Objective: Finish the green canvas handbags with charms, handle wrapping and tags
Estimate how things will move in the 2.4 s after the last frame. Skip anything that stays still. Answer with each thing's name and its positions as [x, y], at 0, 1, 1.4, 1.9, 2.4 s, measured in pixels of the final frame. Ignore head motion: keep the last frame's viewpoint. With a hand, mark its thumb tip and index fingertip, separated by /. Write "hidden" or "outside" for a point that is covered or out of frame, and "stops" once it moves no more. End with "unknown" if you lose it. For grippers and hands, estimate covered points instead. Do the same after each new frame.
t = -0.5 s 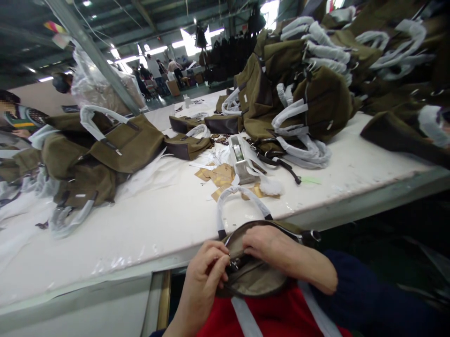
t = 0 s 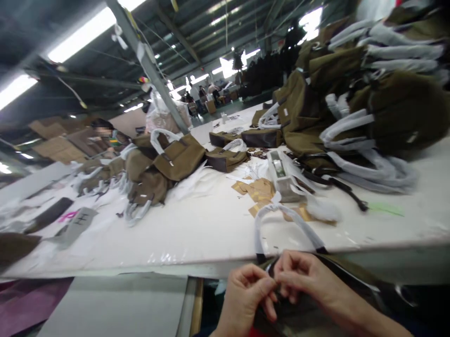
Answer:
olive green canvas handbag with wrapped handles: [309, 301] [305, 305] [305, 304] [294, 304] [296, 306]
left hand: [275, 277]/[271, 289] [271, 271]/[271, 285] [270, 272]/[270, 286] [257, 286]/[254, 274] [263, 296]/[261, 279]
right hand: [276, 278]/[284, 282] [271, 267]/[272, 270] [270, 274]/[272, 278] [303, 305]/[303, 305] [302, 329]/[300, 308]

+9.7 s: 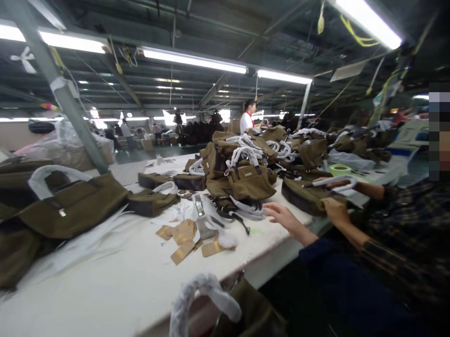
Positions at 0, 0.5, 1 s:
right hand: [264, 210]/[263, 209] outside outside

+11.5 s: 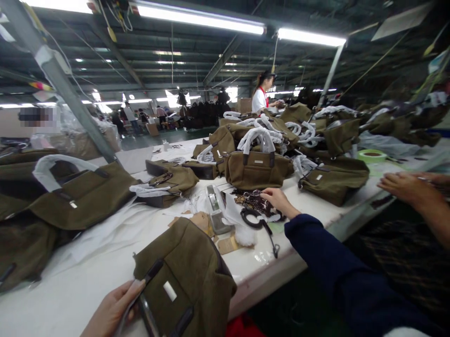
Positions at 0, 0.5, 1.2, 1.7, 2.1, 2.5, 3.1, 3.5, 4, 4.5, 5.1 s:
olive green canvas handbag with wrapped handles: [186, 281] [178, 308] [178, 308] [178, 308] [178, 308] [178, 308] [178, 308] [186, 297] stops
brown patterned charm with metal ring: [262, 200] [194, 230] [137, 325] [140, 324] [142, 304] [128, 311] [117, 322] [144, 273] [150, 276] [150, 279] [155, 277]
left hand: [150, 282]/[142, 300] [153, 263]/[153, 243] [142, 302]/[153, 317] [148, 305]/[154, 323] [141, 292]/[142, 286] [128, 302]/[132, 307] [123, 303]/[121, 327] [135, 278]/[135, 280] [125, 298]/[131, 292] [132, 277]/[134, 290] [137, 295]/[135, 307]
right hand: [259, 193]/[261, 197] [192, 221]/[191, 221] [148, 299]/[147, 297] [144, 302]/[137, 299] [147, 289]/[151, 292] [134, 303]/[133, 314] [133, 320]/[129, 329] [145, 270]/[146, 273] [148, 277]/[149, 279] [144, 283]/[139, 277] [150, 273]/[146, 269]

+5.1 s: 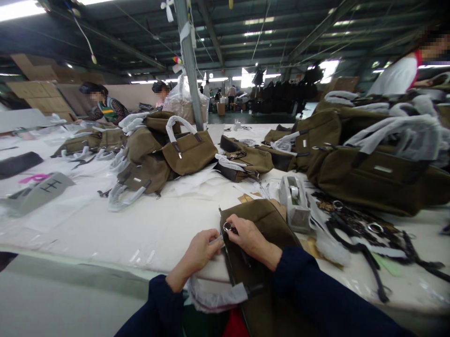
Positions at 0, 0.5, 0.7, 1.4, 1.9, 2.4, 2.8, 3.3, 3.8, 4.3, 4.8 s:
olive green canvas handbag with wrapped handles: [266, 271] [269, 272] [269, 274] [273, 274] [271, 268] [272, 271] [274, 275] [270, 268] [271, 267] [253, 278] outside
brown patterned charm with metal ring: [233, 236] [232, 240] [232, 242] [235, 250] [238, 254] [241, 257] [243, 260] [239, 247] [242, 244] [240, 256] hidden
left hand: [224, 242]/[221, 249] [223, 236]/[221, 244] [222, 237]/[220, 244] [224, 245]/[224, 247] [226, 238]/[224, 243] [226, 242]/[225, 243] [226, 243]/[224, 244] [227, 234]/[227, 238] [230, 232]/[233, 235] [230, 230]/[215, 236] outside
right hand: [230, 231]/[227, 226] [228, 238]/[225, 234] [229, 240]/[226, 234] [231, 248]/[233, 248] [231, 237]/[232, 240] [230, 248]/[237, 252] [228, 251]/[235, 255] [229, 243]/[231, 245] [237, 252]/[232, 237] [267, 217]/[263, 192] outside/[330, 333]

